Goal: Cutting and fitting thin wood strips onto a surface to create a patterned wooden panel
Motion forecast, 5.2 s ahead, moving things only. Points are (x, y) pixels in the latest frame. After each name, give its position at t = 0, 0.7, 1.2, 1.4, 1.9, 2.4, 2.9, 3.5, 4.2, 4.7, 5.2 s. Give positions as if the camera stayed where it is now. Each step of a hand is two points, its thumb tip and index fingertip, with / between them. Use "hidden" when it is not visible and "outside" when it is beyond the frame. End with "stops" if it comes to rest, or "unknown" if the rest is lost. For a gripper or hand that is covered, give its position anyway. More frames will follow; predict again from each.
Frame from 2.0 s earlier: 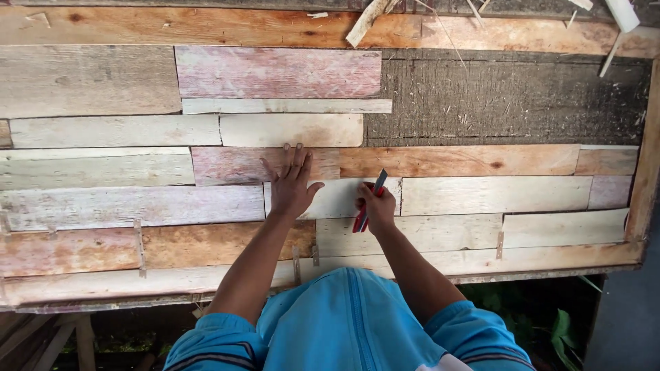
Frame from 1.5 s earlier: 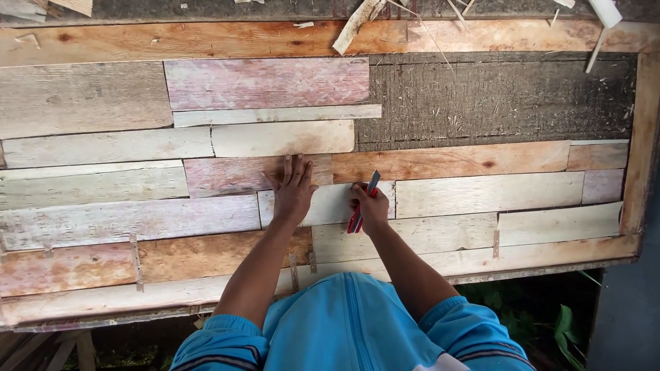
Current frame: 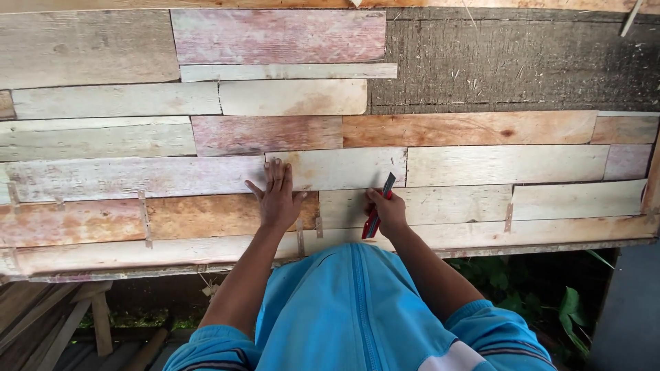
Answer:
red utility knife: (379, 205) (374, 208) (367, 209) (363, 209) (359, 210) (362, 209) (365, 217) (416, 218) (443, 212) stops
left hand: (304, 192)/(289, 164) (300, 185)/(291, 160) (263, 188)/(266, 189) (265, 188)/(268, 190) (268, 192)/(268, 188) (268, 196)/(267, 189) (274, 199)/(269, 189) (336, 228)/(331, 203) (346, 227)/(334, 201) stops
right hand: (367, 190)/(369, 193) (368, 190)/(371, 192) (358, 191)/(361, 192) (355, 190)/(358, 191) (352, 191)/(354, 191) (351, 193)/(355, 191) (353, 198)/(357, 196) (408, 207)/(415, 198) (428, 208)/(429, 197) stops

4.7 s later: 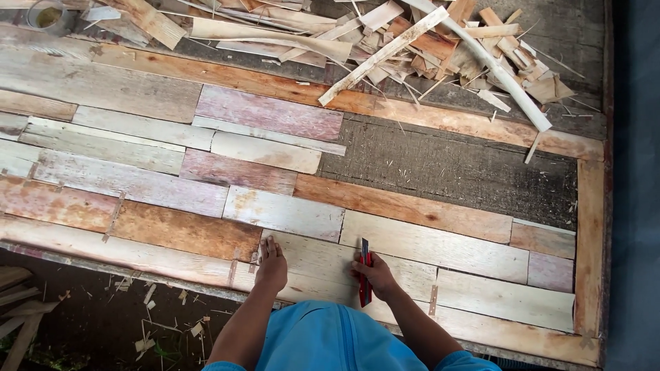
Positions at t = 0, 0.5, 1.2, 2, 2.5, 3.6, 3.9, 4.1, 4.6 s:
red utility knife: (365, 272) (366, 273) (364, 272) (283, 260) (220, 246) (231, 137) (225, 49) (215, 12) outside
left hand: (277, 272)/(276, 246) (280, 273)/(277, 245) (285, 274)/(278, 246) (198, 269)/(201, 254) (146, 270)/(148, 251) (147, 140)/(148, 131) (150, 68)/(153, 61) (160, 44)/(162, 37) (168, 50)/(171, 45)
right hand: (351, 263)/(356, 257) (351, 263)/(357, 256) (349, 264)/(356, 258) (274, 246)/(282, 244) (213, 234)/(216, 232) (215, 124)/(226, 125) (216, 51)/(227, 53) (210, 14)/(213, 2) outside

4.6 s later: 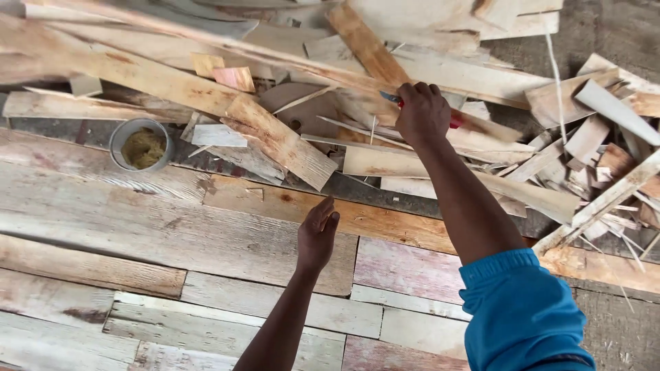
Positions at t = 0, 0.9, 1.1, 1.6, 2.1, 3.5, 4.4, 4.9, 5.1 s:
red utility knife: (418, 108) outside outside outside outside outside outside outside outside
long orange wood strip with dark streaks: (284, 61) (349, 219) (430, 285) outside outside outside outside (551, 352) (551, 350)
left hand: (337, 214)/(332, 198) (364, 345)/(364, 337) outside outside outside outside outside outside/(540, 343) (522, 366)/(539, 337)
right hand: (404, 107)/(402, 100) outside outside outside outside outside outside outside outside

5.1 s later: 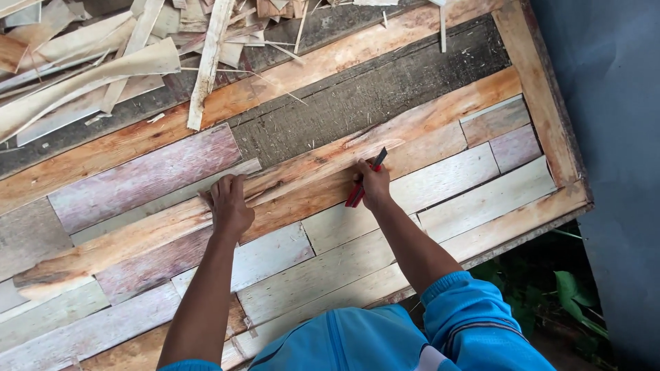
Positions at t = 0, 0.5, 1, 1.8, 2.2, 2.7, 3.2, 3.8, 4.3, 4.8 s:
red utility knife: (366, 177) (369, 174) (369, 176) (340, 184) (356, 177) (374, 160) (350, 177) (351, 187) stops
long orange wood strip with dark streaks: (278, 180) (285, 173) (283, 176) (255, 186) (280, 171) (292, 148) (283, 168) (281, 183) stops
left hand: (242, 210)/(244, 180) (247, 205)/(247, 173) (245, 210)/(242, 178) (216, 225)/(208, 193) (240, 213)/(231, 181) (273, 176)/(268, 146) (260, 195)/(255, 164) (253, 215)/(248, 183) (240, 218)/(226, 175) (237, 221)/(225, 183)
right hand: (358, 161)/(361, 161) (365, 155)/(364, 159) (361, 159)/(359, 162) (329, 168)/(331, 167) (348, 158)/(353, 153) (364, 142)/(373, 138) (340, 163)/(345, 162) (340, 173)/(345, 170) (335, 170)/(339, 168) (337, 171)/(341, 167)

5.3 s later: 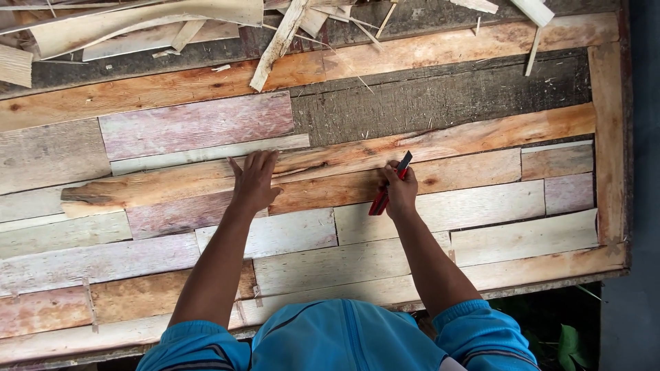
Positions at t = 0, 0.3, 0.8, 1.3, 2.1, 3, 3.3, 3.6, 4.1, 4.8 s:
red utility knife: (391, 182) (392, 178) (394, 135) (383, 148) (393, 149) (393, 168) (358, 149) (368, 147) (365, 139) (363, 136)
long orange wood strip with dark streaks: (328, 161) (329, 159) (324, 128) (324, 119) (328, 126) (341, 143) (341, 142) (342, 142) (347, 139) (351, 139)
left hand: (278, 192)/(277, 153) (277, 186)/(279, 158) (254, 142)/(260, 125) (296, 148)/(293, 112) (303, 150)/(304, 114) (332, 160)/(329, 132) (332, 156)/(330, 129) (332, 163)/(344, 139) (336, 162)/(353, 136) (339, 161)/(353, 135)
right hand: (385, 167)/(389, 163) (385, 162)/(393, 159) (383, 125)/(391, 106) (375, 132)/(381, 127) (386, 131)/(390, 126) (386, 157)/(388, 161) (355, 158)/(362, 160) (367, 156)/(373, 159) (364, 150)/(370, 151) (362, 148)/(368, 147)

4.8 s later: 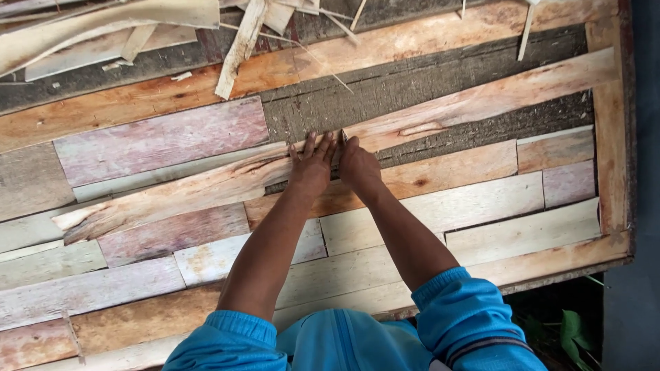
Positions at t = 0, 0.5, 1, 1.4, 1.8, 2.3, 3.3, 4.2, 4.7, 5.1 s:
red utility knife: (343, 141) (354, 167) (345, 142) (343, 140) (343, 140) (354, 175) (343, 142) (343, 142) (342, 141) (349, 158)
right hand: (344, 155)/(350, 153) (355, 184)/(361, 183) (345, 156)/(352, 154) (345, 153)/(350, 152) (345, 152)/(350, 151) (356, 192)/(362, 187) (346, 156)/(350, 153) (348, 157)/(350, 154) (346, 152)/(350, 151) (353, 171)/(356, 172)

